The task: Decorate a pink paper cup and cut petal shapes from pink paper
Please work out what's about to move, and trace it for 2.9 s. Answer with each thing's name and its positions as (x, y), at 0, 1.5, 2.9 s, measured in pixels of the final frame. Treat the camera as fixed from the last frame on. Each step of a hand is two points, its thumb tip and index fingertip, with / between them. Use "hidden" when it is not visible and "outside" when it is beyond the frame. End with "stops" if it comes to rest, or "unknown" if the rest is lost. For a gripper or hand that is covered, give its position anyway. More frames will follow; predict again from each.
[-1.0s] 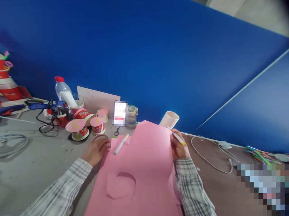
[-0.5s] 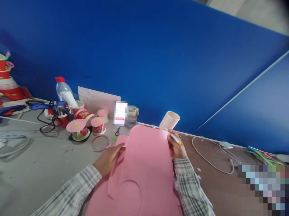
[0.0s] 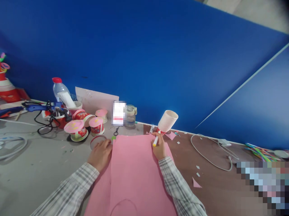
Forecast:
white marker with yellow end: (156, 140) (141, 155) (151, 143)
yellow marker cap: hidden (124, 156) (143, 134)
right hand: (153, 140)/(153, 135) (141, 151)/(134, 154) (146, 142)/(144, 138)

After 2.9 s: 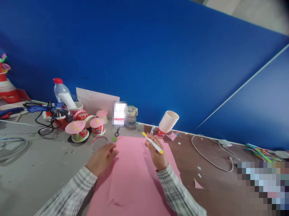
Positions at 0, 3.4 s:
pink paper sheet with curved cutout: (133, 173) (120, 139)
left hand: (118, 151)/(118, 147) (103, 138)/(100, 129)
right hand: (148, 142)/(146, 138) (179, 174)/(175, 169)

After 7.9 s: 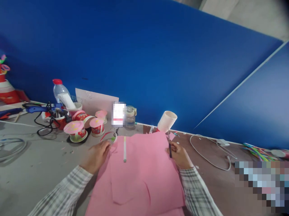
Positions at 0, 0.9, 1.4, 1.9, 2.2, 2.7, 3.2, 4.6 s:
pink paper sheet with curved cutout: (144, 171) (125, 172) stops
black-handled scissors: (170, 148) (151, 141) (151, 159) (143, 175) (140, 175) (137, 181) (136, 182) (136, 183)
thin gray ring: (108, 139) (125, 149) (140, 179) (138, 178) (138, 179) (136, 181) (132, 183) (131, 184)
left hand: (109, 148)/(110, 147) (123, 161)/(124, 162) (136, 188)/(136, 188) (120, 181)/(126, 162) (119, 179)/(126, 161) (120, 180)/(126, 162) stops
right hand: (166, 148)/(167, 143) (149, 146)/(151, 138) (150, 164)/(148, 155) (145, 181)/(140, 165) (144, 184)/(136, 169) (144, 188)/(133, 173) (144, 189)/(131, 175) (144, 192)/(131, 176)

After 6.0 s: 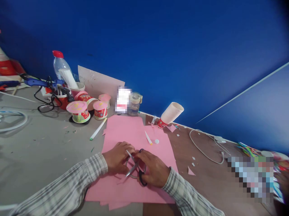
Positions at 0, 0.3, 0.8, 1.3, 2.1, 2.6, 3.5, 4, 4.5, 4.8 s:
white marker with yellow end: (148, 138) (148, 138) (148, 138) (148, 138) (148, 138) (148, 138) (158, 139) (161, 145) (181, 142) (171, 143)
black-handled scissors: hidden (137, 166) (137, 166) (138, 165) (163, 142) (163, 143) (164, 145) stops
yellow marker cap: hidden hidden hidden hidden hidden hidden (147, 131) (146, 144) (127, 139) (129, 143)
left hand: (127, 170)/(136, 157) (129, 172)/(137, 156) (128, 172)/(137, 156) (135, 178)/(137, 160) (138, 180)/(141, 157) (138, 179)/(141, 155) (137, 178)/(141, 156) (138, 155)/(137, 144) (128, 140)/(129, 141) (130, 141)/(134, 145)

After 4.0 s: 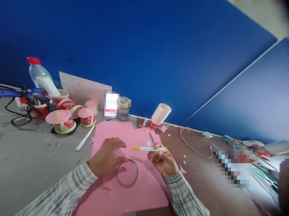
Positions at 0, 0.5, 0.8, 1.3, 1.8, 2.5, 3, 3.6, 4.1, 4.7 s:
white marker with yellow end: (150, 149) (169, 144) (159, 145) (160, 144) (136, 162) (131, 164) (131, 164) (131, 165) (131, 164) (132, 159)
yellow marker cap: (135, 149) (116, 146) (118, 150) (123, 156) (118, 153) hidden hidden hidden hidden hidden
left hand: (128, 161)/(127, 150) (118, 147)/(119, 148) (119, 148)/(124, 151) (126, 193)/(134, 158) (120, 185)/(127, 158) (117, 157)/(120, 149) (117, 159)/(120, 150) (117, 159)/(120, 150) (123, 179)/(126, 161) (125, 183)/(130, 153)
right hand: (159, 152)/(156, 148) (177, 145)/(172, 143) (163, 145)/(163, 146) (164, 144)/(161, 142) (128, 191)/(130, 160) (125, 189)/(125, 164) (125, 189)/(125, 164) (125, 189)/(125, 164) (124, 189)/(124, 167) (124, 189)/(126, 166)

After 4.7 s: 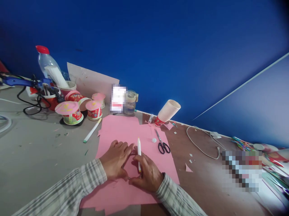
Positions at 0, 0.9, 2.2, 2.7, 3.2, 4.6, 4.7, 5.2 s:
white marker with yellow end: (139, 154) (156, 147) (144, 160) (145, 160) (173, 174) (128, 201) (129, 203) (144, 208)
left hand: (131, 176)/(136, 147) (130, 177)/(136, 156) (134, 171)/(133, 156) (132, 168)/(132, 156) (134, 172)/(133, 157) (127, 177)/(138, 157) stops
right hand: (130, 182)/(133, 160) (146, 163)/(150, 148) (139, 176)/(140, 156) (139, 177)/(141, 156) (173, 177)/(165, 173) (123, 200)/(123, 199) (124, 203)/(124, 203) (138, 213)/(136, 210)

